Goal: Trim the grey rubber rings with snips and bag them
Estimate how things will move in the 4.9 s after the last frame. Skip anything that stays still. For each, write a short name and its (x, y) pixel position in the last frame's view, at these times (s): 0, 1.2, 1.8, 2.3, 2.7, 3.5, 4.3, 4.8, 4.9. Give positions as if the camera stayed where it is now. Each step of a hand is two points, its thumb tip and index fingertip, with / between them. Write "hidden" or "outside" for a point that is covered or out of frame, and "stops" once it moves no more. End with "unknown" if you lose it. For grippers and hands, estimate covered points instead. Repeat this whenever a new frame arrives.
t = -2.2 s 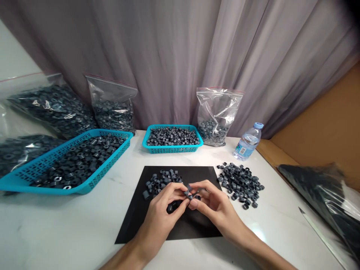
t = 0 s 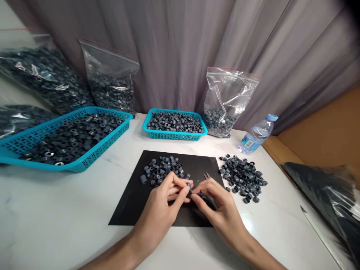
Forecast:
handful of grey rubber rings: (189, 189) (189, 189) (194, 203) (192, 203) (192, 203) (192, 202) (190, 200) (190, 195) (190, 194)
left hand: (189, 186)/(184, 192) (195, 193)/(196, 186) (202, 207)/(201, 203) (203, 205)/(194, 200) (198, 195)/(199, 199) (192, 190)/(199, 191) (194, 191)/(202, 189) stops
right hand: (194, 195)/(193, 198) (207, 182)/(204, 179) (217, 197)/(215, 199) (202, 203)/(195, 202) (204, 198)/(193, 194) (202, 202)/(198, 198) (211, 191)/(207, 190) (203, 204)/(197, 201) (203, 203)/(197, 199)

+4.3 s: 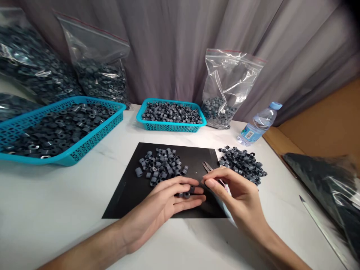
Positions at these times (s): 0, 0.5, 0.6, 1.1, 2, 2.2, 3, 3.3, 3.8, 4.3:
handful of grey rubber rings: (186, 193) (186, 187) (186, 187) (190, 193) (190, 193) (188, 192) (190, 192) (187, 192) (187, 192) (185, 176)
left hand: (190, 184)/(199, 181) (190, 186)/(197, 181) (188, 186)/(196, 180) (186, 181)/(197, 183) (187, 177)/(198, 182) (186, 179)/(199, 182) (185, 189)/(189, 185) (184, 178)/(197, 182) (180, 175)/(197, 181) (195, 176)/(196, 175)
right hand: (208, 183)/(205, 182) (199, 197)/(194, 193) (199, 195)/(194, 191) (207, 183)/(201, 175) (209, 179)/(201, 177) (210, 175)/(205, 174) (200, 193)/(195, 185) (201, 191)/(195, 185) (211, 173)/(206, 173) (205, 172)/(199, 175)

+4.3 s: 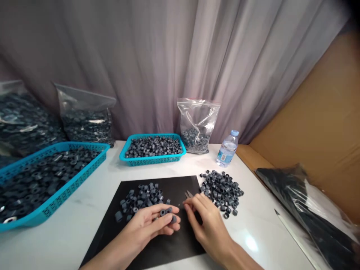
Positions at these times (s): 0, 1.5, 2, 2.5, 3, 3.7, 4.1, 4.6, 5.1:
clear zip bag partly filled with rings: (197, 126) (195, 129) (201, 132) (198, 137) stops
left hand: (177, 213)/(180, 211) (199, 116)/(196, 114) (204, 119)/(205, 120) (159, 206)/(166, 202) (163, 223)/(167, 208) (159, 218)/(161, 220) (161, 220)/(163, 213) (164, 224)/(165, 219) (162, 225)/(170, 215)

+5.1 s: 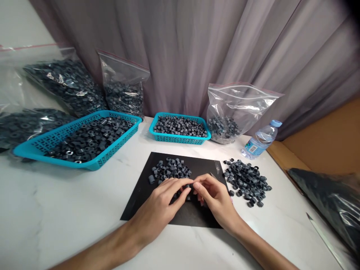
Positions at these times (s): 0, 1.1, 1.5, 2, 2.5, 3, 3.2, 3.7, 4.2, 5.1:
grey rubber ring: hidden (188, 187) (189, 187) (185, 184) (185, 183) (184, 184) (184, 184) (186, 186) (184, 182) (178, 180)
left hand: (188, 190)/(196, 183) (195, 191)/(194, 187) (197, 193)/(192, 184) (194, 189)/(187, 183) (187, 177)/(188, 180) (190, 183)/(190, 182) (191, 185)/(189, 183) (192, 189)/(187, 184) (190, 183)/(185, 176) (188, 182)/(185, 177)
right hand: (195, 184)/(194, 187) (196, 185)/(195, 191) (196, 186)/(194, 186) (197, 189)/(189, 177) (195, 193)/(191, 181) (198, 189)/(193, 187) (197, 190)/(195, 187) (197, 192)/(198, 179) (198, 189)/(197, 180) (198, 191)/(195, 185)

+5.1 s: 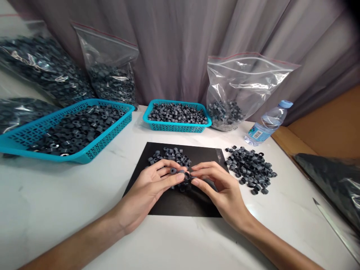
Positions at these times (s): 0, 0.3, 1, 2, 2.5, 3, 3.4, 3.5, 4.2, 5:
grey rubber ring: (188, 177) (186, 176) (190, 180) (189, 181) (188, 182) (189, 183) (187, 180) (191, 166) hidden hidden
grey rubber ring: (174, 172) (171, 170) (175, 173) (178, 185) (177, 184) (176, 183) (175, 182) (171, 177) hidden hidden
left hand: (185, 173)/(181, 168) (184, 171)/(179, 167) (186, 176)/(185, 171) (192, 185)/(187, 173) (184, 176)/(189, 180) (187, 184)/(188, 180) (186, 184)/(189, 178) (182, 179)/(184, 171) (170, 161)/(172, 166) (174, 166)/(175, 169)
right hand: (196, 182)/(192, 176) (194, 184)/(190, 180) (193, 189)/(190, 172) (192, 189)/(186, 188) (201, 186)/(192, 185) (193, 192)/(191, 178) (193, 185)/(192, 188) (198, 167)/(196, 170) (251, 61)/(249, 64) (197, 162)/(197, 157)

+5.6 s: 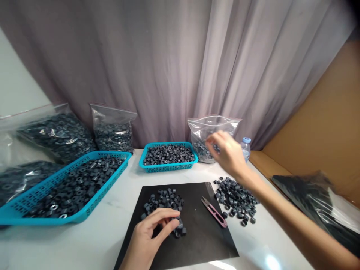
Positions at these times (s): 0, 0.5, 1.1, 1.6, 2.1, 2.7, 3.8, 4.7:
pink-handled thread snips: (214, 212) (214, 212) (214, 212) (215, 211) (212, 215) (209, 230) stops
grey rubber ring: hidden hidden (181, 222) (182, 221) (181, 222) (186, 223) (188, 224) (191, 226)
left hand: (178, 220)/(179, 217) (179, 221)/(182, 216) (179, 222)/(183, 218) (182, 225)/(181, 213) (183, 227)/(182, 218) (186, 224)/(187, 220) (188, 229)/(187, 219) (189, 231)/(191, 224)
right hand: (208, 147)/(206, 147) (213, 127)/(214, 129) (213, 120)/(217, 120) (209, 209)/(212, 200) (216, 213)/(213, 218) (208, 235)/(199, 222) stops

